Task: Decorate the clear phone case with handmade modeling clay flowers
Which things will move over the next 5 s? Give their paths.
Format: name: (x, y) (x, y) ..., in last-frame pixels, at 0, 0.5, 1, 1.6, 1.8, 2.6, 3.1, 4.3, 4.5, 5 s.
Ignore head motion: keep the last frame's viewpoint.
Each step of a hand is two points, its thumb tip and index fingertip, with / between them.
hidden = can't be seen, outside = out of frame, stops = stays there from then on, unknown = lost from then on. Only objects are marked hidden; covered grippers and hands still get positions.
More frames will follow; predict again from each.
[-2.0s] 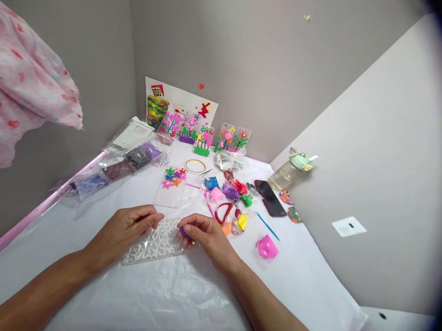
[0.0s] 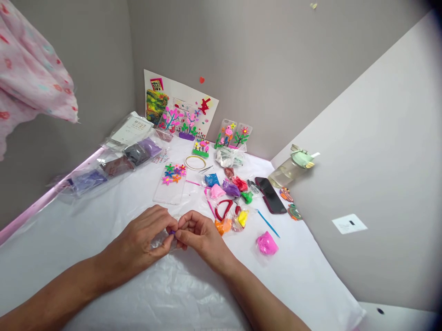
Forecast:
purple clay lump: (173, 234) (180, 230) (178, 242) (183, 234) (185, 232) (187, 227) stops
small purple clay petal: hidden (173, 224) (157, 208) (154, 227) (165, 247) (169, 238) hidden hidden hidden hidden
left hand: (171, 232)/(174, 237) (172, 225)/(174, 228) (159, 208)/(168, 207) (155, 212)/(161, 223) (151, 202)/(158, 211) (168, 238)/(168, 242) (156, 209)/(151, 221) (158, 207)/(155, 207) (157, 204)/(157, 205) (158, 206)/(153, 218)
right hand: (169, 236)/(178, 230) (177, 224)/(178, 224) (175, 236)/(177, 246) unknown

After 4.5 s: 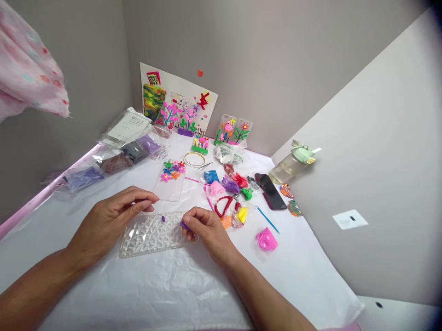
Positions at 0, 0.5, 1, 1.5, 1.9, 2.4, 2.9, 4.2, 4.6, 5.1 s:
left hand: (155, 202)/(155, 202) (156, 203)/(151, 215) (158, 207)/(148, 222) (162, 212)/(156, 218) (157, 218)/(159, 221) (161, 220)/(158, 224) (158, 219)/(157, 221) (159, 217)/(165, 223) (157, 213)/(165, 212) (159, 223)/(159, 215)
right hand: (181, 216)/(183, 228) (181, 216)/(184, 228) (181, 216)/(184, 228) (182, 215)/(184, 228) (181, 216)/(184, 228) (181, 216)/(184, 228) (175, 225)/(179, 223) (177, 223)/(175, 220) (177, 227)/(172, 225) (178, 228)/(173, 226)

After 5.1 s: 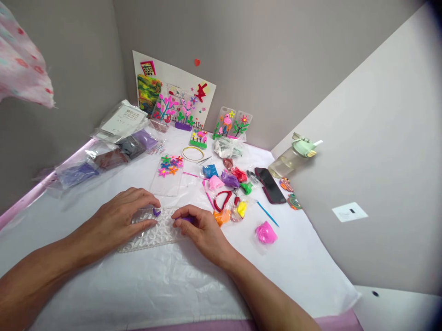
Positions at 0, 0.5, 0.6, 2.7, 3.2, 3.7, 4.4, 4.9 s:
purple clay lump: (187, 219) (187, 219) (188, 219) hidden hidden (190, 235) stops
left hand: (157, 218)/(158, 210) (159, 214)/(160, 210) (161, 215)/(162, 208) (169, 221)/(187, 214) (176, 221)/(181, 214) unknown

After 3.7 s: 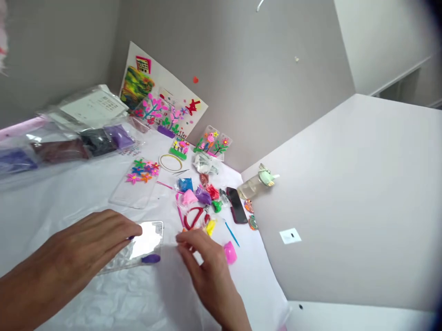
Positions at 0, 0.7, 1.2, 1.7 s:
right hand: (184, 244)/(175, 240) (261, 234)/(257, 221) (257, 229)/(256, 220) (258, 230)/(262, 222)

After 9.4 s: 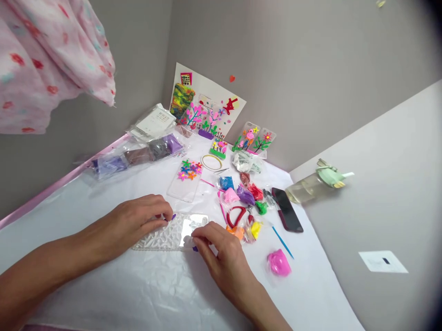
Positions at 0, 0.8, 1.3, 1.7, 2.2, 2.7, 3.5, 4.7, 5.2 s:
small purple clay petal: (164, 217) (165, 208) (164, 203) hidden hidden hidden (168, 217) stops
left hand: (168, 219)/(165, 227) (169, 210)/(170, 210) (168, 205)/(166, 205) (162, 198)/(143, 218) (166, 202)/(161, 202) (166, 204)/(164, 202) (166, 216)/(166, 220) (168, 218)/(160, 221) (169, 215)/(162, 219)
right hand: (198, 238)/(191, 244) (197, 235)/(191, 241) (199, 234)/(192, 240) (200, 235)/(193, 240) (198, 235)/(193, 241) (198, 236)/(192, 241) (197, 237)/(192, 241) (197, 255)/(193, 246) (198, 250)/(195, 250)

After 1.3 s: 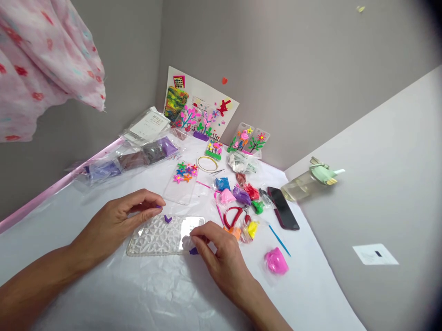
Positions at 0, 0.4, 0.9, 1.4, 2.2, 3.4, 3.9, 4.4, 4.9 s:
purple clay lump: (195, 251) (195, 251) (195, 251) (195, 251) (195, 251) (198, 251) (198, 250) (190, 244) (184, 251)
small purple clay petal: (160, 207) hidden hidden hidden (164, 221) (164, 222) (166, 222) hidden hidden
left hand: (163, 209)/(161, 209) (157, 202)/(138, 223) (161, 206)/(156, 206) (161, 208)/(159, 206) (162, 220)/(162, 224) (164, 222)/(156, 226) (165, 218)/(158, 224) (179, 248)/(186, 244) (180, 252)/(183, 255)
right hand: (195, 237)/(188, 243) (196, 237)/(190, 244) (195, 238)/(189, 244) (195, 239)/(189, 244) (194, 240)/(188, 245) (194, 258)/(190, 249) (196, 253)/(192, 253) (185, 252)/(188, 249) (185, 248)/(186, 255)

